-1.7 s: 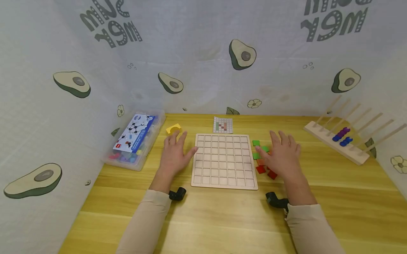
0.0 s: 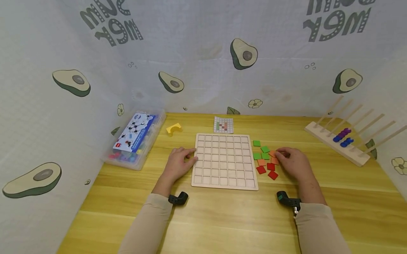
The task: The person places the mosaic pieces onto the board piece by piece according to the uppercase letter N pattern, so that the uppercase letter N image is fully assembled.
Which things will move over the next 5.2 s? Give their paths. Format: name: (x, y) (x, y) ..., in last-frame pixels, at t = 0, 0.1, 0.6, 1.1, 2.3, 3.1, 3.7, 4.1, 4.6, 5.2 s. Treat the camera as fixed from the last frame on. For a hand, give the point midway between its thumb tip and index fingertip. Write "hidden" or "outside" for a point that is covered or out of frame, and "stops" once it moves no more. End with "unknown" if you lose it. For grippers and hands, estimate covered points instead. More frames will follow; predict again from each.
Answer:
orange square tile: (272, 153) (273, 153) (274, 152) (275, 153) (263, 149) (235, 154) (231, 151) stops
right hand: (285, 153) (285, 153) (286, 151) (286, 153) (273, 151) (244, 153) (240, 152) (239, 151) (242, 152) (262, 156)

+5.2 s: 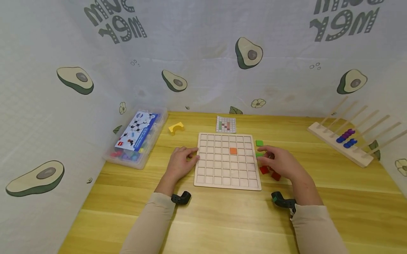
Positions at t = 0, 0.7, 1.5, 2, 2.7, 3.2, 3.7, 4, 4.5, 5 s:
orange square tile: (277, 161) (277, 161) (276, 159) (277, 159) (277, 159) (277, 158) (268, 156) (257, 156) (242, 158) (235, 160)
right hand: (265, 156) (284, 158) (287, 160) (288, 161) (288, 161) (287, 160) (277, 158) (266, 158) (252, 159) (244, 160)

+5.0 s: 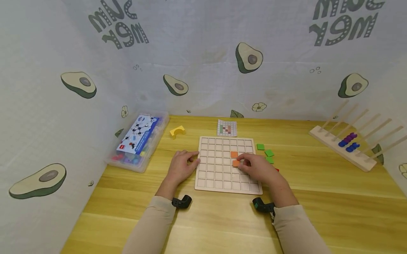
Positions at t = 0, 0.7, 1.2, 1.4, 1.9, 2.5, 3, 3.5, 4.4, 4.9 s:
right hand: (245, 164) (245, 163) (245, 163) (247, 163) (263, 161) (276, 166) (276, 170) stops

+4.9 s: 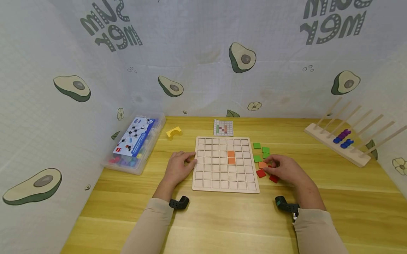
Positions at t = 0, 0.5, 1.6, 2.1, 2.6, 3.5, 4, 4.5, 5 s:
orange square tile: (263, 165) (262, 163) (238, 169) (232, 170) stops
right hand: (272, 168) (272, 167) (247, 172) (242, 173) (241, 170) (262, 166) (270, 175) stops

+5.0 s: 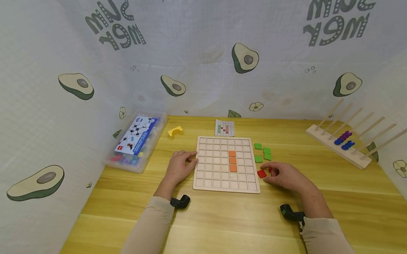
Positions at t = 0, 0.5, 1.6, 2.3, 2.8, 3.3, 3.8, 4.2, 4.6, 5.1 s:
red square tile: (262, 174) (262, 175) (256, 171) (239, 176) (235, 178) stops
right hand: (271, 176) (272, 178) (265, 175) (248, 181) (244, 182) (244, 180) (245, 178) (259, 173) (276, 171) (289, 171)

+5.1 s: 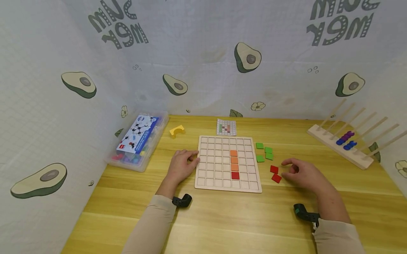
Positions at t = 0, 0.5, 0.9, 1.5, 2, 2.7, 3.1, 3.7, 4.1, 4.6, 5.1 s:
red square tile: (274, 169) (274, 169) (274, 169) (274, 169) (273, 168) (257, 169) (244, 170) (232, 170) (227, 169) stops
right hand: (290, 171) (286, 173) (284, 172) (284, 173) (282, 171) (266, 172) (253, 173) (241, 172) (236, 171) (234, 169) (240, 167)

